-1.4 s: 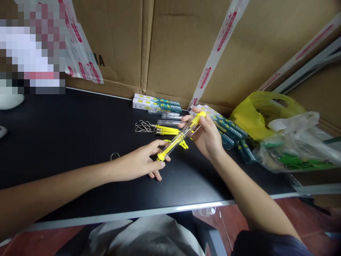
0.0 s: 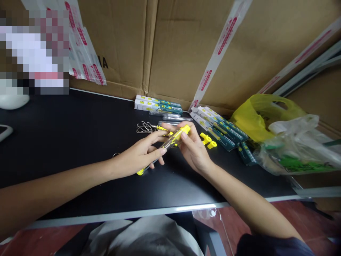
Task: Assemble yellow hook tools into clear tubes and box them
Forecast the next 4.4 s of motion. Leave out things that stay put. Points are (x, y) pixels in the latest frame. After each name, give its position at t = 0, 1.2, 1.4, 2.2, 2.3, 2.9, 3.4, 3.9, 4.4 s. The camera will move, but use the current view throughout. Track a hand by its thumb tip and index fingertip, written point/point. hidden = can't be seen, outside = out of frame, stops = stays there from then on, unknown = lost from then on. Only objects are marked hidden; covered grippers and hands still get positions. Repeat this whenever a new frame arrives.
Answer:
yellow hook tool in clear tube: (166, 146) (150, 114) (143, 109) (157, 131) (161, 138) (160, 137) (157, 142) (157, 148) (158, 150)
long white and teal product box: hidden (206, 114) (187, 126) (187, 145) (184, 150) (210, 143) (217, 138) (214, 143) (210, 148)
left hand: (168, 149)/(171, 135) (160, 127)/(155, 121) (157, 123)/(150, 118) (165, 145)/(163, 132) (167, 150)/(166, 137) (166, 143)/(166, 137) (165, 146)/(165, 143) (163, 152)/(164, 132) (159, 153)/(166, 131)
right hand: (182, 131)/(181, 128) (205, 120)/(206, 112) (189, 131)/(187, 120) (175, 153)/(177, 132) (167, 158)/(174, 139) (182, 140)/(182, 130) (180, 144)/(178, 133) (174, 149)/(170, 142) (172, 152)/(163, 147)

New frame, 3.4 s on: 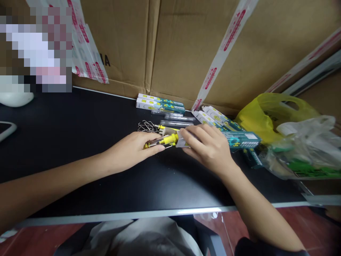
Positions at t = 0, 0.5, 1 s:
yellow hook tool in clear tube: (158, 142) (158, 149) (158, 150)
long white and teal product box: (221, 139) (217, 144) (213, 149)
left hand: (166, 147)/(166, 143) (164, 152)/(166, 132) (159, 153)/(167, 130)
right hand: (182, 144)/(180, 133) (176, 150)/(171, 142) (174, 152)/(164, 147)

